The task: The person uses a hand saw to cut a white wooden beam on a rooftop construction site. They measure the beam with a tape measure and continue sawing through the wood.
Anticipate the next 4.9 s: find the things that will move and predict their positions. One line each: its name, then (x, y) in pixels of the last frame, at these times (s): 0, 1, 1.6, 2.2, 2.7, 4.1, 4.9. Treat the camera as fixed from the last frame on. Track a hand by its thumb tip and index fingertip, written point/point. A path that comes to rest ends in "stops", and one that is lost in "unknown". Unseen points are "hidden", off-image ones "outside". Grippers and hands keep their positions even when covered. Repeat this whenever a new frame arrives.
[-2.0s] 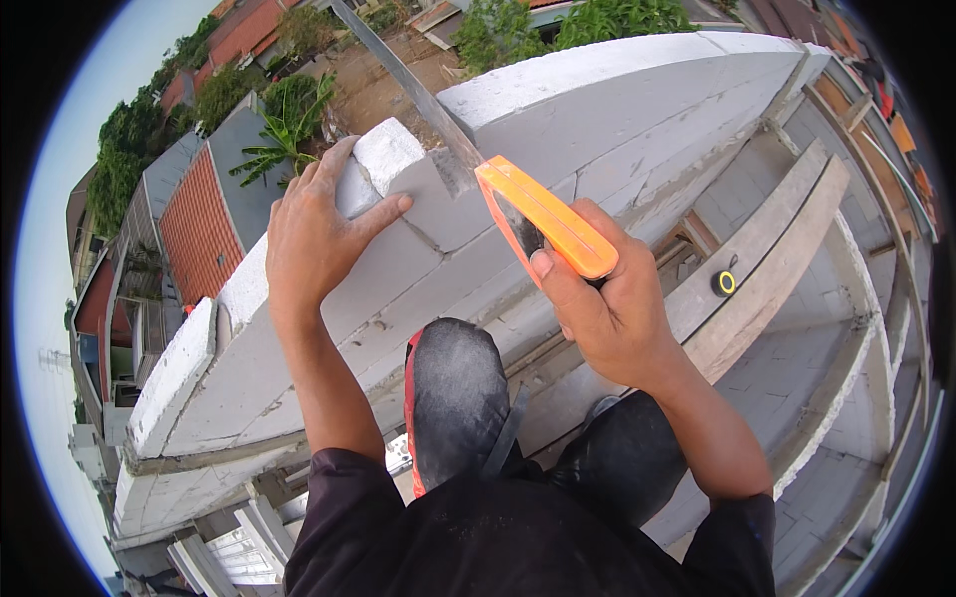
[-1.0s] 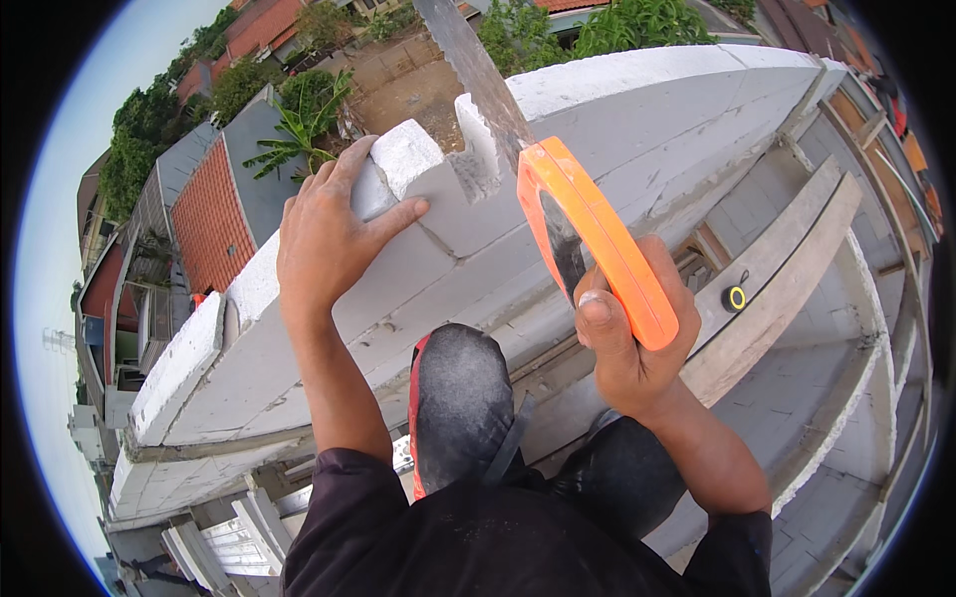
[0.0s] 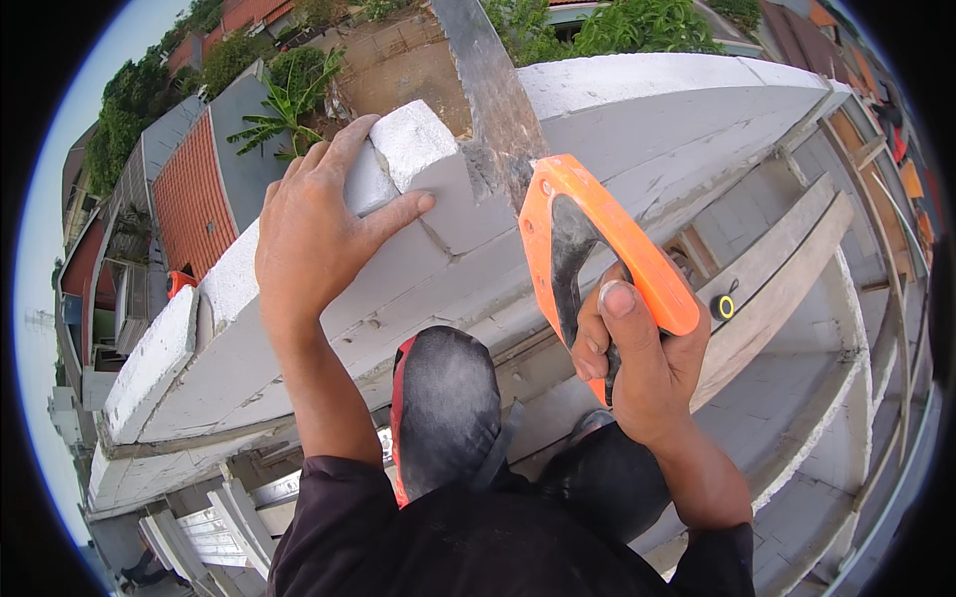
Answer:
hand saw with orange handle: (538, 179) (508, 206) (516, 182) (603, 111) (662, 109) (529, 179) (571, 115)
right hand: (598, 290)/(586, 280) (550, 297)/(545, 282) (561, 274)/(557, 264) (646, 158)/(625, 233) (706, 159)/(701, 258) (582, 248)/(581, 274) (618, 247)/(593, 251)

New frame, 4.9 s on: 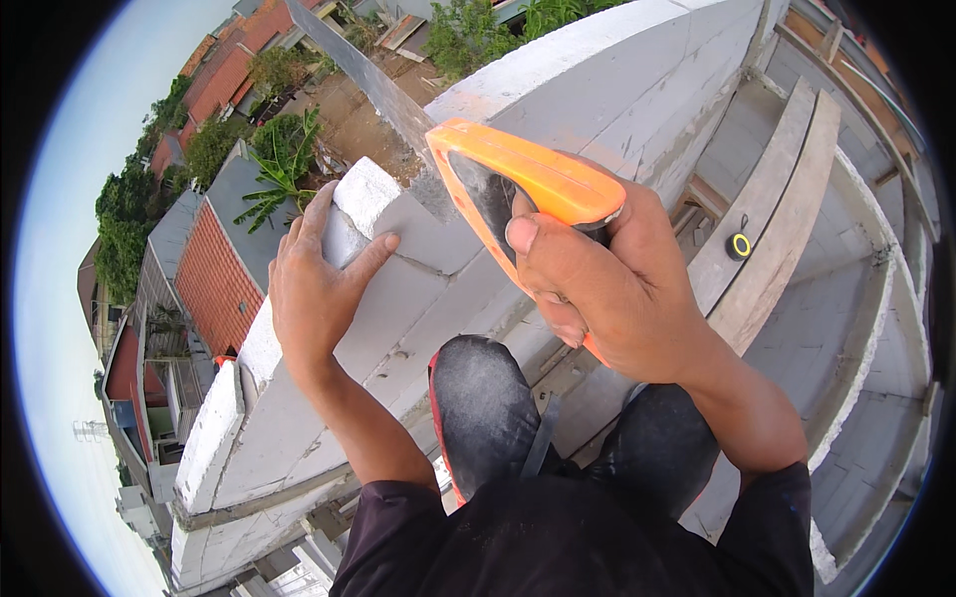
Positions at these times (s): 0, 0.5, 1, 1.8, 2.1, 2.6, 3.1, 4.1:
hand saw with orange handle: (439, 140) (440, 160) (467, 209) (454, 188) (461, 181) (492, 154) (584, 175) (554, 248)
left hand: (398, 240)/(330, 191) (393, 238)/(328, 188) (394, 238)/(328, 190) (397, 241)/(329, 190) (400, 242)/(329, 191) (395, 245)/(318, 191) (468, 231)/(414, 206) (467, 230)/(452, 220)
right hand: (517, 232)/(508, 241) (503, 235)/(505, 257) (521, 245)/(521, 266) (525, 302)/(531, 281) (542, 317)/(545, 284) (594, 338)/(585, 311) (624, 388)/(636, 350) (608, 437)/(616, 412)

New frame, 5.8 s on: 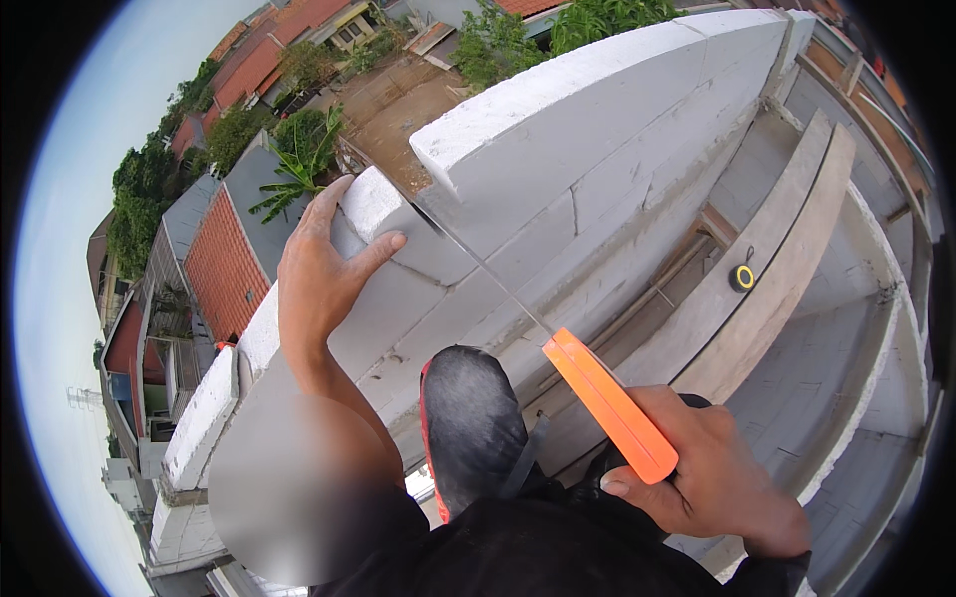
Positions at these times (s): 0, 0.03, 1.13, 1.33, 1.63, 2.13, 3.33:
hand saw with orange handle: (553, 337) (555, 337) (531, 290) (524, 262) (500, 267) (539, 243) (769, 30)
left hand: (404, 239)/(345, 183) (405, 238)/(346, 183) (404, 237)/(350, 182) (402, 241)/(345, 188) (402, 239)/(348, 185) (407, 240)/(346, 185) (535, 425)/(526, 407)
right hand: (591, 497)/(611, 406) (592, 502)/(616, 407) (548, 486)/(586, 380) (556, 463)/(585, 343) (548, 374)/(571, 333) (731, 457)/(662, 343) unknown

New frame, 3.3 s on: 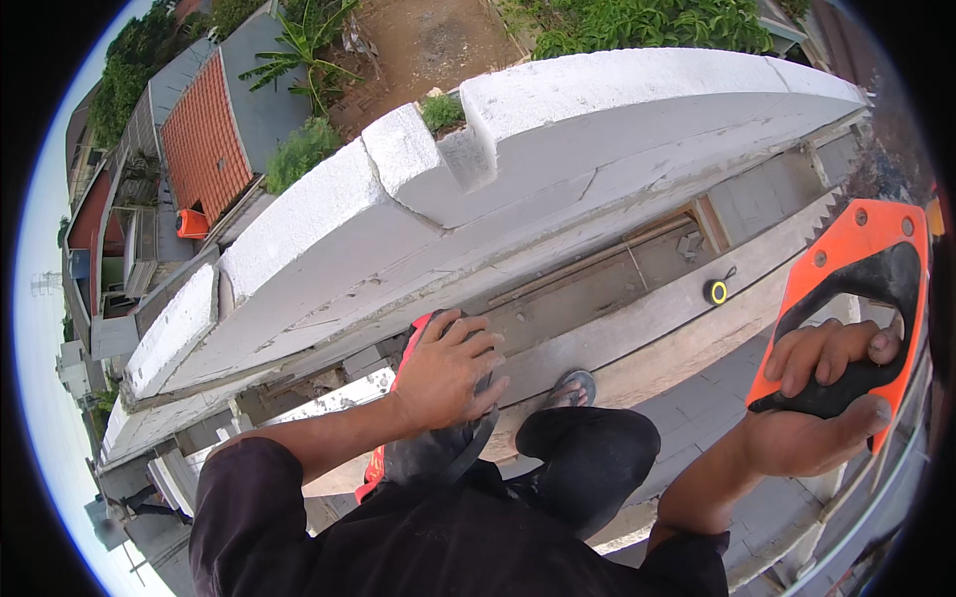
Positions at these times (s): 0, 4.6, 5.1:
left hand: (499, 381)/(496, 362) (306, 515)/(340, 519) (282, 558)/(324, 552)

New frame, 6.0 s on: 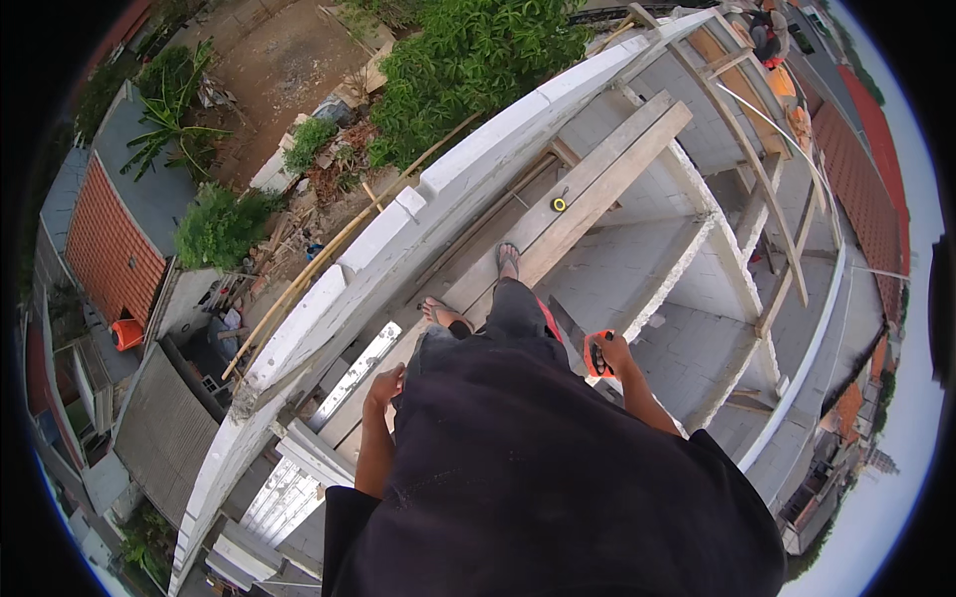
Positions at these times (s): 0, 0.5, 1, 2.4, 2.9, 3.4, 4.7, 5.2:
hand saw with orange handle: (589, 343) (613, 324) (642, 219) (672, 230) (682, 239) (694, 158) (625, 148) (625, 148)
yellow and black tape measure: (559, 204) (559, 204) (559, 204) (559, 204) (559, 204) (559, 204) hidden (548, 139)
left hand: (406, 372)/(405, 365) (441, 311)/(433, 309) (465, 284)/(456, 278) (516, 218)/(506, 232) (503, 197)/(492, 203) (523, 134)/(499, 124) (558, 211)/(547, 201) (554, 136)/(536, 127)
right hand: (596, 335)/(598, 348) (616, 310)/(619, 324) (650, 220)/(654, 232) (675, 227)/(677, 240) (685, 237)/(687, 247) (697, 156)/(699, 167) (607, 161)/(615, 157) (590, 113)/(586, 104)

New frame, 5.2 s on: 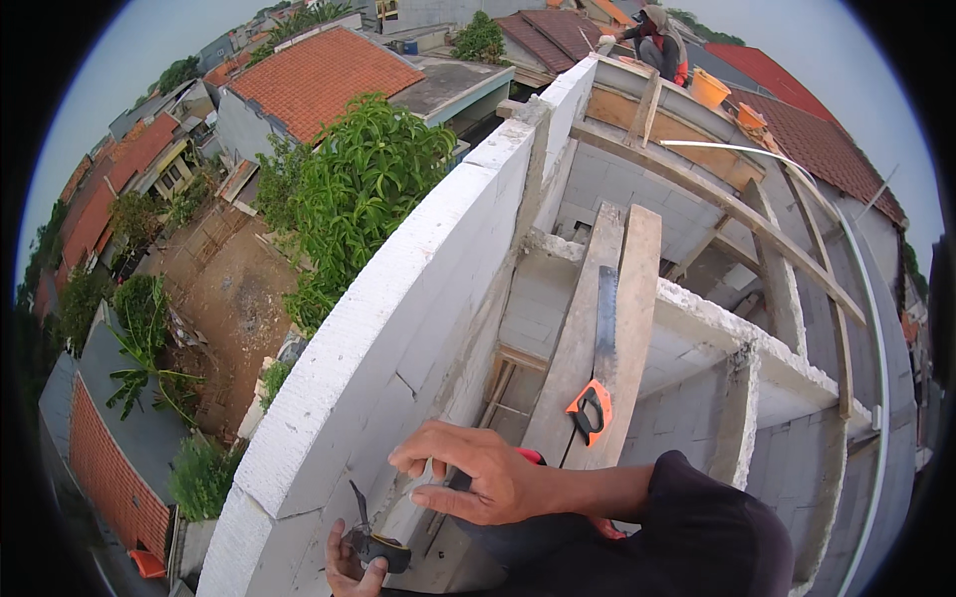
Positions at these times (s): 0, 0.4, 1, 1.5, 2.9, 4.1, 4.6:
yellow and black tape measure: (379, 551) (366, 562) (363, 543) (370, 570) (391, 475) (259, 431) (274, 396)
left hand: (379, 558)/(347, 522) (363, 575)/(337, 539) (356, 578)/(319, 553) (367, 588)/(341, 556) outside unknown
right hand: (418, 503)/(400, 462) outside/(337, 536) (371, 589)/(328, 521) (384, 590)/(330, 533) (429, 456)/(345, 402) (279, 420)/(239, 406) (292, 398)/(262, 377)

